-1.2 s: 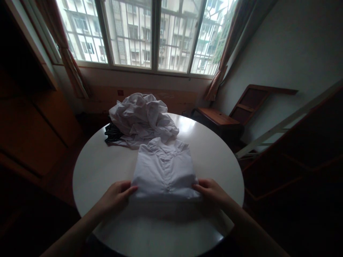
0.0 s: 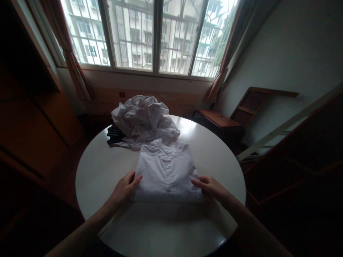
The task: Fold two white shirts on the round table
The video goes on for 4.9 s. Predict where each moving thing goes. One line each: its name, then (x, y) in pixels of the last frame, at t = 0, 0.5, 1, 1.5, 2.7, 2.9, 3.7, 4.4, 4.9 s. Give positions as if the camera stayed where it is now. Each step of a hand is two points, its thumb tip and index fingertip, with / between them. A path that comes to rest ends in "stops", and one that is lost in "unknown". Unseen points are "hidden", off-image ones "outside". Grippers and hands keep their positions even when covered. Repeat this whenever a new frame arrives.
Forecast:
left hand: (143, 175)/(141, 181) (141, 180)/(141, 187) (137, 192)/(140, 184) (135, 191)/(137, 193) (143, 153)/(142, 151) (151, 147)/(147, 149) unknown
right hand: (191, 180)/(193, 187) (198, 195)/(200, 195) (197, 189)/(197, 189) (197, 188)/(195, 190) (187, 162)/(187, 160) (182, 151)/(184, 153) (178, 142)/(178, 144) (177, 146)/(182, 153) (185, 147)/(187, 150)

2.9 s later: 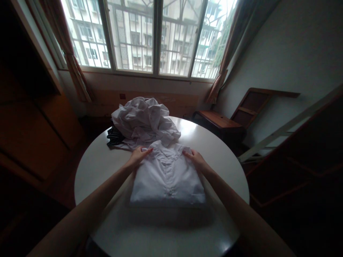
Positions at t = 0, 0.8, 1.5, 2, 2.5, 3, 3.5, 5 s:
right hand: (183, 153)/(184, 155) (179, 144)/(179, 146) (178, 148)/(182, 155) (186, 149)/(188, 153) (188, 150)/(188, 151) (168, 163)/(169, 154) (179, 162)/(184, 152) (186, 149)/(185, 144)

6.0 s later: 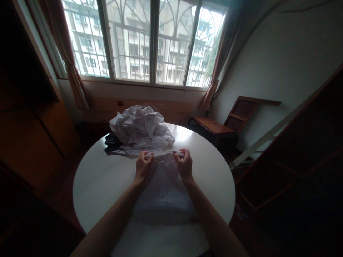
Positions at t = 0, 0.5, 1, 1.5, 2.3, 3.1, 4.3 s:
left hand: (152, 154)/(150, 154) (152, 158)/(150, 154) (148, 155)/(148, 153) (147, 154)/(147, 158) (147, 153)/(146, 155) (149, 152)/(147, 154) (144, 153)/(144, 153)
right hand: (176, 153)/(180, 151) (182, 154)/(183, 155) (182, 155)/(181, 153) (184, 155)/(182, 160) (181, 154)/(182, 157) (181, 152)/(184, 156) (183, 156)/(182, 155)

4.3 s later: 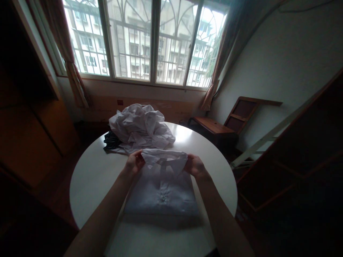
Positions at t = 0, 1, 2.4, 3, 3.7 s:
left hand: (143, 152)/(144, 151) (143, 151)/(144, 149) (155, 158)/(155, 157) (155, 156)/(155, 156) (149, 156)/(152, 151)
right hand: (183, 155)/(183, 154) (182, 153)/(184, 151) (175, 155)/(174, 155) (175, 155)/(176, 154) (180, 156)/(178, 152)

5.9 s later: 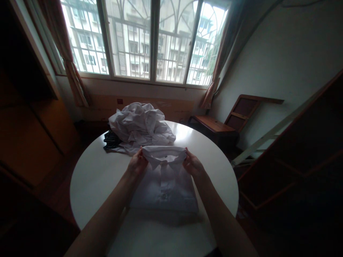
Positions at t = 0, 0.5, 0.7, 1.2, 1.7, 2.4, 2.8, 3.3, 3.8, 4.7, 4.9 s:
left hand: (143, 148)/(147, 146) (148, 149)/(153, 146) (149, 148)/(153, 147) (154, 158)/(151, 150) (148, 156)/(151, 151) (144, 149)/(145, 155) (148, 149)/(149, 146) (146, 151)/(145, 154) (141, 151)/(141, 155) (151, 147)/(149, 150) (152, 149)/(148, 151)
right hand: (184, 148)/(184, 148) (185, 148)/(185, 149) (186, 148)/(188, 147) (180, 153)/(182, 149) (183, 157)/(181, 153) (187, 151)/(183, 152) (183, 155)/(184, 149) unknown

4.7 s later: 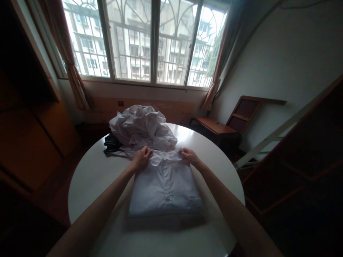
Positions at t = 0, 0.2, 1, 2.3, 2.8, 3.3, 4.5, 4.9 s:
left hand: (152, 151)/(150, 154) (153, 153)/(149, 155) (161, 162)/(156, 159) (185, 178)/(186, 169) (203, 210)/(197, 205) (202, 212)/(197, 207) (202, 213)/(200, 212) (200, 212)/(199, 210)
right hand: (178, 153)/(179, 155) (178, 155)/(180, 158) (168, 166)/(168, 158) (184, 158)/(185, 160) (185, 158)/(185, 159) (187, 156)/(187, 159) (189, 157)/(188, 159) (191, 157)/(189, 159)

